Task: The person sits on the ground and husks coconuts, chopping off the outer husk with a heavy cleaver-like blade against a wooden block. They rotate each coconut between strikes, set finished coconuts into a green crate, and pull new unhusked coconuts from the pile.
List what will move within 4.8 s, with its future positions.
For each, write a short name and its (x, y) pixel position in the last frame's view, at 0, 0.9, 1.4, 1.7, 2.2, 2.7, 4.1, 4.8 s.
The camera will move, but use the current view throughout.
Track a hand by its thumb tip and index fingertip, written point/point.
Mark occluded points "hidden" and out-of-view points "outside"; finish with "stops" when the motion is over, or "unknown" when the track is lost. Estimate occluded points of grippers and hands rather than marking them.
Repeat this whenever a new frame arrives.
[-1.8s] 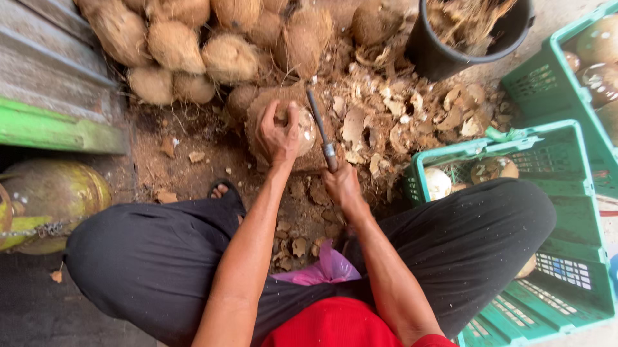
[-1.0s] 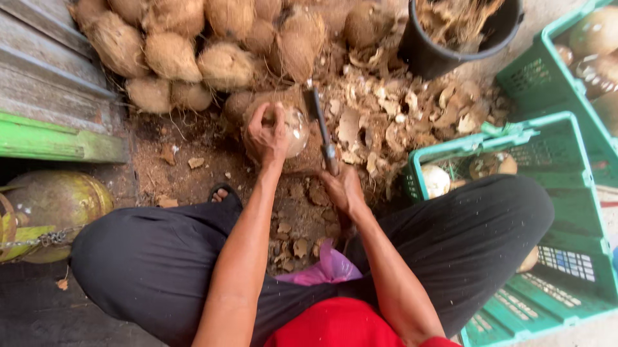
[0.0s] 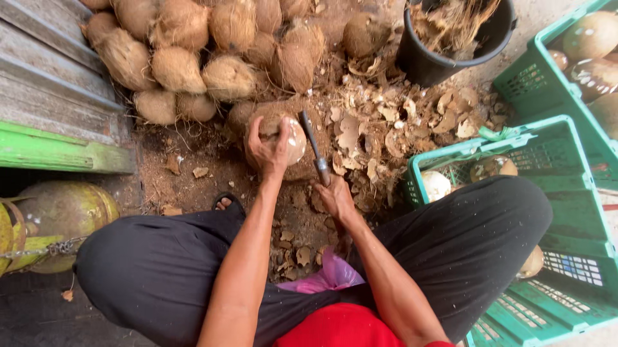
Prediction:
cleaver with wooden handle: (320, 162) (327, 163) (335, 158) (359, 137) (344, 144) (351, 141) (341, 155) (343, 159)
left hand: (286, 119)/(267, 114) (281, 123)/(258, 123) (280, 126)/(267, 113) (278, 119)/(261, 115) (276, 121)/(259, 116) (269, 114)/(254, 121) (285, 113)/(281, 111) (286, 115)/(283, 118)
right hand: (313, 178)/(322, 190) (316, 175)/(318, 185) (319, 182)/(333, 189) (338, 156)/(344, 172) (324, 163)/(330, 181) (328, 161)/(333, 174) (324, 164)/(336, 185) (323, 165)/(330, 182)

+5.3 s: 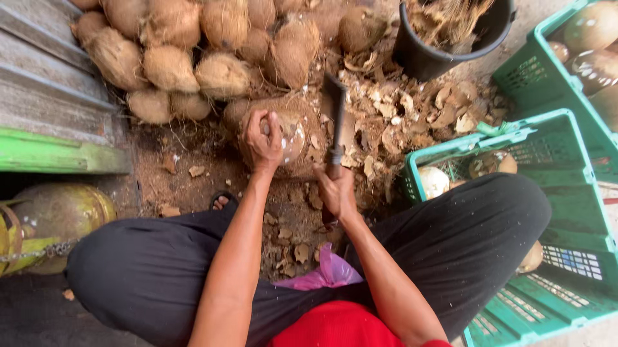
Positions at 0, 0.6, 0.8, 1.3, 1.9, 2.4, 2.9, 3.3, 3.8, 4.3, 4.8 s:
cleaver with wooden handle: (335, 151) (311, 160) (323, 152) (314, 156) (314, 158) (313, 159) (325, 150) (334, 149) (330, 147) (320, 156) (316, 156)
left hand: (271, 116)/(270, 120) (257, 116)/(255, 122) (253, 116)/(255, 124) (253, 116)/(257, 123) (255, 114)/(259, 123) (253, 115)/(256, 121) (266, 116)/(261, 108) (267, 116)/(262, 108) (271, 115)/(262, 108) (263, 117)/(255, 113) (264, 119)/(256, 113)
right hand: (316, 172)/(321, 186) (309, 175)/(310, 182) (310, 172)/(321, 186) (307, 175)/(305, 181) (305, 182)/(313, 187) (307, 177)/(316, 187) (309, 161)/(316, 176) (313, 164)/(319, 176) (314, 163)/(327, 177) (314, 175)/(323, 186) (312, 175)/(321, 188)

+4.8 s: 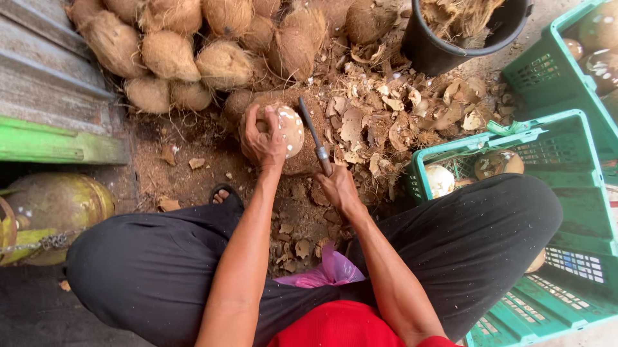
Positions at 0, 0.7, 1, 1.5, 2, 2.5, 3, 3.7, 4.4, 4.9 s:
cleaver with wooden handle: (321, 151) (329, 145) (318, 156) (317, 155) (338, 143) (336, 146) (343, 141) (319, 161) (320, 154) (327, 149)
left hand: (269, 111)/(260, 105) (271, 107)/(269, 100) (272, 107)/(267, 99) (275, 106)/(270, 100) (278, 110)/(258, 111) (277, 111)/(256, 113) (273, 110)/(253, 117) (271, 110)/(252, 120) (264, 102)/(250, 109) (271, 107)/(263, 110)
right hand: (316, 170)/(326, 184) (315, 166)/(328, 181) (309, 176)/(308, 174) (308, 175)/(311, 179) (322, 162)/(330, 178) (320, 164)/(326, 177) (326, 162)/(331, 175) (315, 172)/(316, 181) (315, 169)/(322, 184) (316, 167)/(325, 180)

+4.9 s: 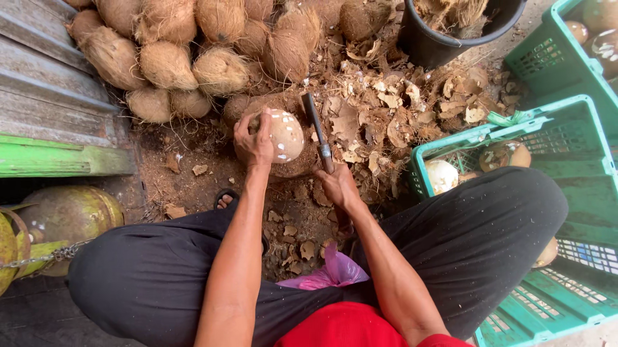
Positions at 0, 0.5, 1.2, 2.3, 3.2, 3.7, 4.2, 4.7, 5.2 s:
cleaver with wooden handle: (324, 149) (316, 156) (315, 157) (338, 142) (319, 156) (324, 152) (321, 154) (333, 142) (322, 153)
left hand: (266, 110)/(259, 114) (261, 106)/(256, 113) (263, 107)/(250, 114) (287, 126)/(250, 99) (273, 114)/(252, 114) (274, 115)/(251, 116) (275, 113)/(255, 113) (271, 110)/(262, 117) (266, 108)/(263, 113)
right hand: (315, 167)/(324, 181) (305, 178)/(310, 181) (307, 171)/(313, 184) (323, 160)/(335, 173) (308, 168)/(316, 183) (313, 168)/(322, 181) (311, 166)/(322, 179) (323, 165)/(327, 167) (313, 167)/(322, 183)

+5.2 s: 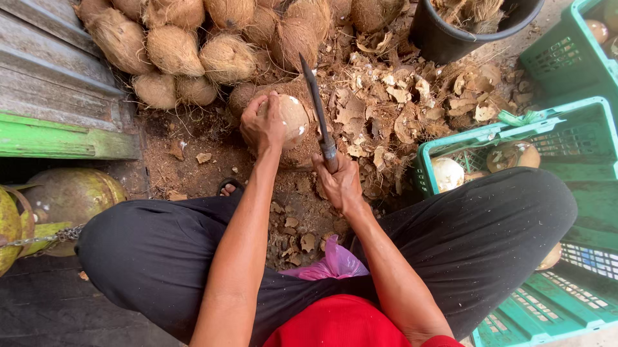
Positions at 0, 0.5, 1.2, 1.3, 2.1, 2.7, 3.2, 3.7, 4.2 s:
cleaver with wooden handle: (327, 146) (336, 136) (323, 147) (320, 146) (318, 144) (334, 131) (321, 144) (331, 136) (327, 140)
left hand: (272, 98)/(269, 103) (265, 96)/(269, 104) (264, 93)/(266, 98) (264, 91)/(266, 97) (263, 90)/(263, 108) (267, 100)/(257, 102) (274, 106)/(264, 112) (279, 112)/(263, 107) (278, 111)/(264, 106)
right hand: (317, 159)/(326, 175) (322, 154)/(331, 166) (313, 158)/(319, 174) (315, 161)/(318, 174) (309, 164)/(316, 176) (318, 150)/(335, 167) (310, 161)/(319, 175) (318, 159)/(328, 175) (318, 163)/(328, 177)

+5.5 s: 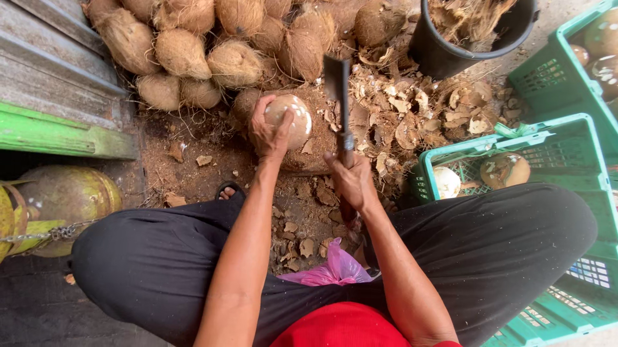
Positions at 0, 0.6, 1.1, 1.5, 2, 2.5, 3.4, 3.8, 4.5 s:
cleaver with wooden handle: (346, 140) (338, 142) (346, 139) (330, 142) (348, 130) (337, 134) (328, 148) (337, 149) (332, 151)
left hand: (289, 108)/(276, 98) (291, 110)/(284, 102) (294, 114)/(286, 102) (294, 105)/(267, 98) (285, 106)/(279, 101) (285, 106)/(274, 101) (284, 112)/(270, 108) stops
right hand: (329, 157)/(338, 173) (323, 154)/(337, 172) (328, 151)/(341, 171) (320, 161)/(331, 171) (332, 152)/(344, 169) (327, 154)/(337, 168) (317, 168)/(322, 179) (328, 173)/(336, 180) (320, 171)/(322, 179)

